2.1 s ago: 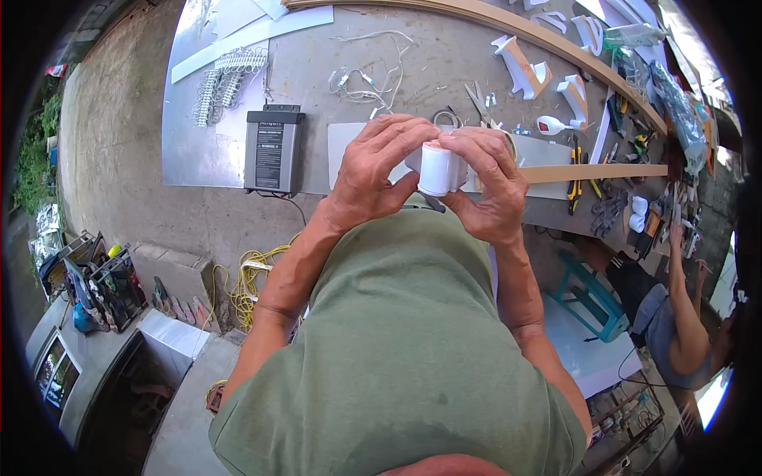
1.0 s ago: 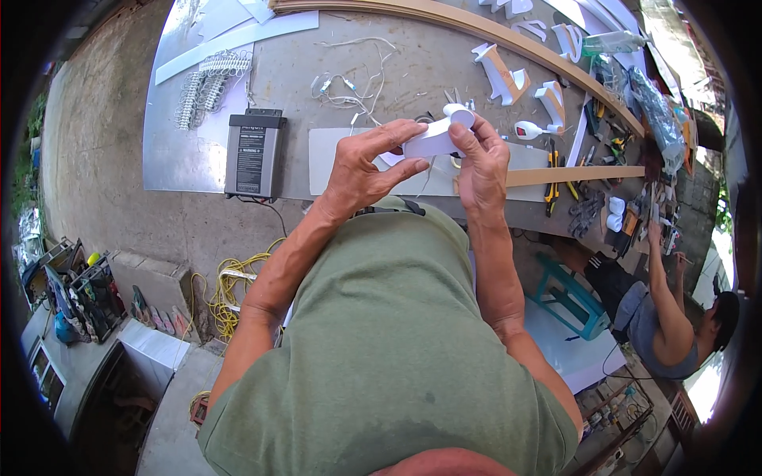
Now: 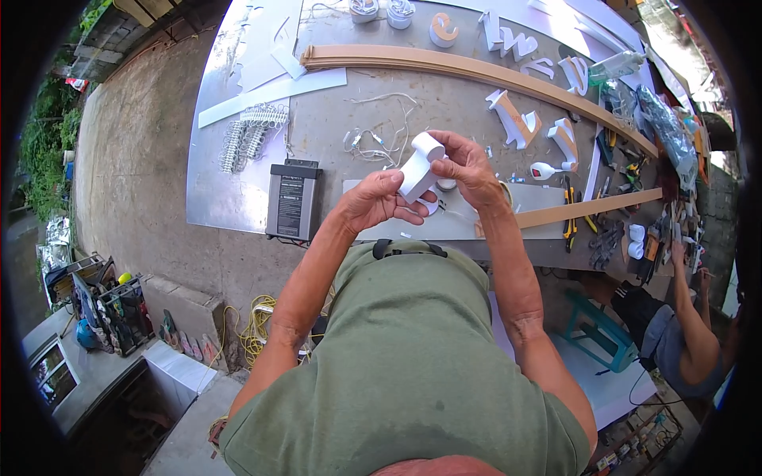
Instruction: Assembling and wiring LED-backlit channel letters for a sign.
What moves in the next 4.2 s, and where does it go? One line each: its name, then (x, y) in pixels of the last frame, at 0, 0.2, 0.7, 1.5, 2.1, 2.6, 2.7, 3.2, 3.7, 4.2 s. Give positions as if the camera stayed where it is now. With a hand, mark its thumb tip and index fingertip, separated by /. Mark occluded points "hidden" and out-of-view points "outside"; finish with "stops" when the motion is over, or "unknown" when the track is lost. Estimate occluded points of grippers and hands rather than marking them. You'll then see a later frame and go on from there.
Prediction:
white letter r shell: (419, 167) (405, 154) (396, 124) (368, 78) (318, 22) (317, 20) (318, 24) (326, 25) (323, 29) (318, 25)
letter r backplate with LEDs: hidden hidden hidden (417, 66) outside outside outside outside (321, 19) (316, 19)
left hand: (395, 168)/(429, 178) (396, 165)/(413, 163) (403, 143)/(396, 131) (362, 94)/(373, 89) (310, 31)/(326, 25) (311, 19)/(323, 24) (312, 26)/(324, 28) (322, 33)/(335, 32) (334, 45)/(328, 48) (329, 42)/(325, 40)
right hand: (434, 166)/(425, 136) (419, 155)/(406, 128) (405, 134)/(406, 126) (428, 74)/(417, 70) outside outside outside outside (326, 21)/(334, 19) (323, 30)/(338, 24)

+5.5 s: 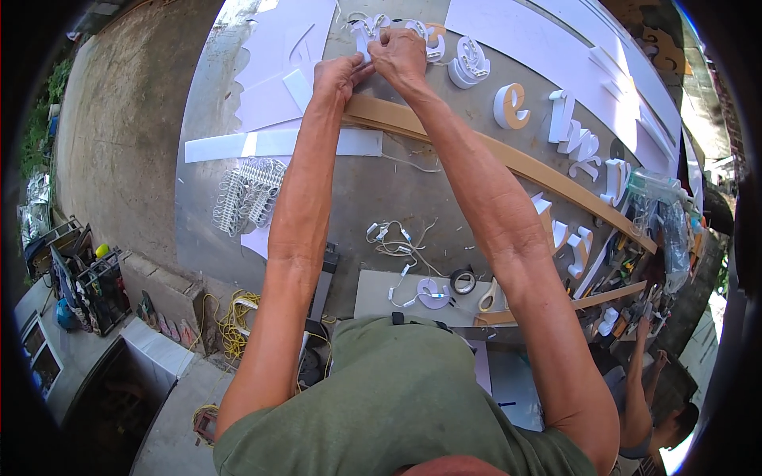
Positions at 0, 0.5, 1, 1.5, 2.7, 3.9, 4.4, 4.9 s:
white and tan letter e shell: (511, 106) (511, 106) (511, 106) (508, 97) (469, 231) (473, 249) stops
short LED module string: (393, 255) (393, 255) (393, 255) (393, 255) (393, 255) (411, 260) (406, 251) (404, 242)
white wire piece: (412, 246) (412, 246) (412, 246) (412, 246) (412, 246) hidden (401, 257) (390, 254)
white wire piece: hidden hidden hidden hidden (426, 253) (515, 265) (506, 256) (506, 256)
left hand: (356, 51)/(357, 53) (357, 50)/(353, 46) (336, 56)/(335, 49) (356, 172)/(357, 160) (386, 277)/(382, 272) (418, 251)/(421, 245) (379, 233)/(385, 220) (370, 239)/(365, 224)
right hand: (371, 46)/(379, 46) (364, 43)/(373, 52) (383, 54)/(393, 43) (491, 111)/(500, 87) (465, 245)/(473, 233) (526, 284)/(525, 279) (488, 291)/(489, 284) (413, 221)/(416, 211)

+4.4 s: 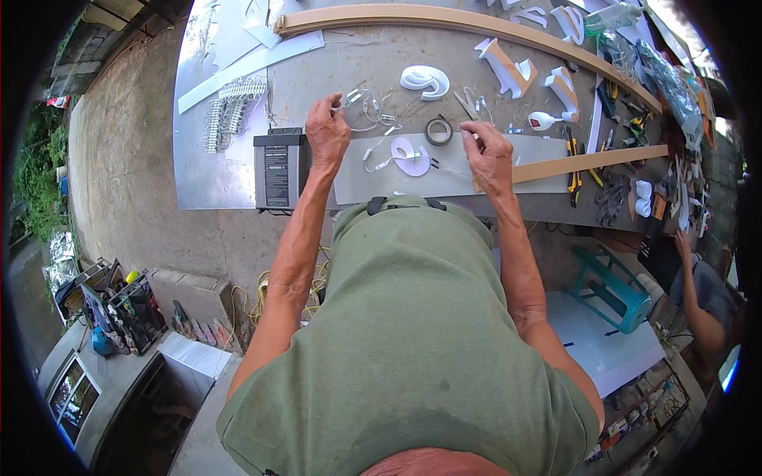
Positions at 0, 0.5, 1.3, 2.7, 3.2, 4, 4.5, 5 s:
short LED module string: (375, 125) (375, 124) (381, 125) (396, 136) (392, 124) (385, 147) (381, 149) (387, 143)
white wire piece: (366, 123) (360, 130) (364, 130) (298, 106) (318, 122) stops
left hand: (344, 113)/(344, 98) (342, 128)/(334, 117) (347, 127)/(344, 123) (274, 97)/(273, 95) (405, 175)/(413, 149) (401, 165)/(400, 171) (401, 175)/(401, 178) (399, 163)/(396, 147)
right hand: (468, 135)/(466, 127) (375, 98)/(377, 91) (389, 95)/(390, 96) (447, 134)/(443, 132) (421, 139)/(419, 133) (402, 162)/(398, 151) (403, 167)/(400, 163) (405, 155)/(407, 150)

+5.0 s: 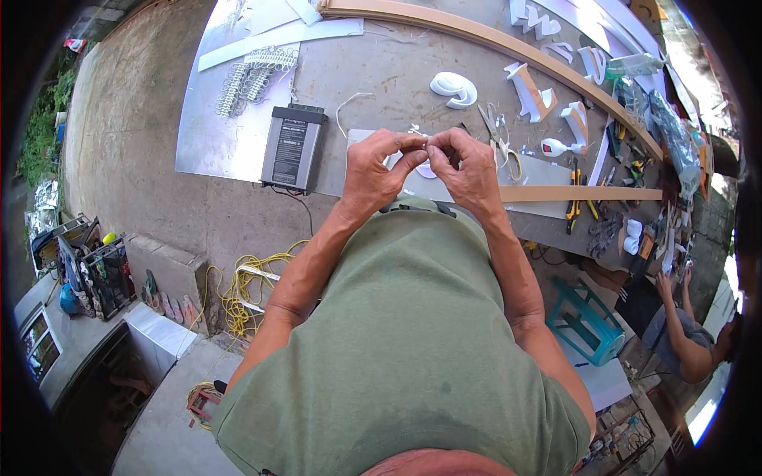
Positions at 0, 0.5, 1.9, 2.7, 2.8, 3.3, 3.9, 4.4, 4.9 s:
short LED module string: (416, 136) (419, 139) (429, 144) (405, 135) (405, 136) (403, 137) (407, 139) (418, 153) (407, 138)
left hand: (425, 156)/(425, 140) (415, 144)/(413, 141) (428, 153)/(428, 145) (423, 156)/(421, 152) (423, 157)/(421, 152) (419, 162)/(419, 161) (428, 157)/(414, 118) (437, 178)/(418, 108) (431, 165)/(431, 159)
right hand: (432, 150)/(434, 147) (427, 148)/(430, 144) (441, 145)/(438, 144) (433, 155)/(435, 149) (434, 156)/(435, 150) (433, 165)/(435, 162) (499, 132)/(497, 124) (426, 162)/(431, 161) (440, 154)/(439, 155)

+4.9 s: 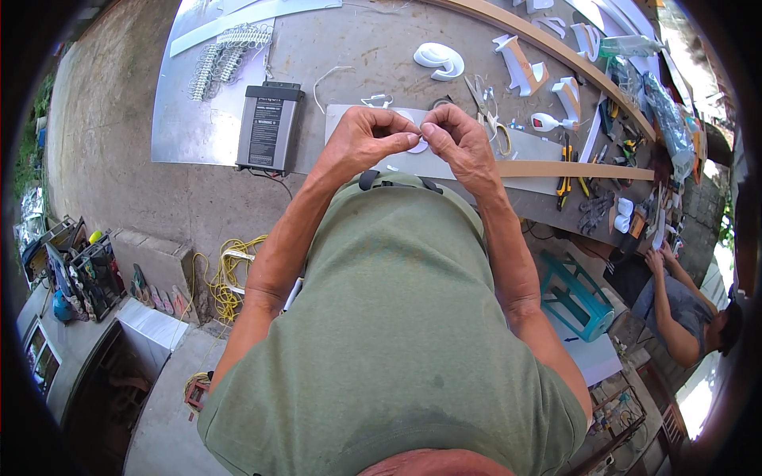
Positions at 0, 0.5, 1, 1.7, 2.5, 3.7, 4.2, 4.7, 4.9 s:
short LED module string: (388, 112) (401, 128) (398, 130) (400, 123) (398, 124) (401, 126) (395, 128) (390, 126) (387, 128)
left hand: (415, 140)/(415, 134) (410, 144)/(409, 144) (413, 150)/(411, 148) (402, 137)/(402, 138) (409, 162)/(408, 163) (404, 135)/(409, 138) (399, 134)/(405, 140) (398, 139)/(400, 142) (383, 137)/(385, 138)
right hand: (425, 128)/(423, 129) (422, 145)/(415, 129) (425, 150)/(421, 142) (452, 132)/(449, 116) (426, 162)/(428, 159) (419, 145)/(420, 136) (417, 150)/(418, 143) (430, 141)/(428, 145) (435, 135)/(437, 134)

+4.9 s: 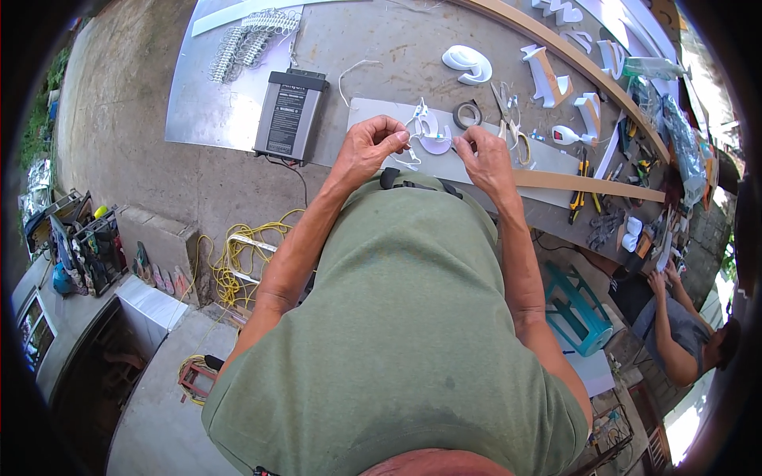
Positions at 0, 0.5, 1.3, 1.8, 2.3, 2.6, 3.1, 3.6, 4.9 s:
white wire piece: (349, 70) (345, 73) (424, 87) (414, 135) (417, 140) (407, 144) (389, 140) (396, 148) (343, 172)
left hand: (407, 136)/(408, 136) (379, 120)/(374, 113) (417, 98)/(415, 98) (429, 124)/(429, 118) (422, 128)/(425, 121) (418, 136)/(419, 128) (403, 100)/(406, 101) (409, 99)/(415, 102) (338, 171)/(333, 168)
right hand: (458, 138)/(460, 137) (379, 65)/(380, 56) (437, 105)/(442, 88) (442, 123)/(443, 112) (448, 124)/(439, 133) (435, 141)/(439, 123) (448, 121)/(451, 109) (433, 130)/(435, 123) (497, 135)/(499, 128)

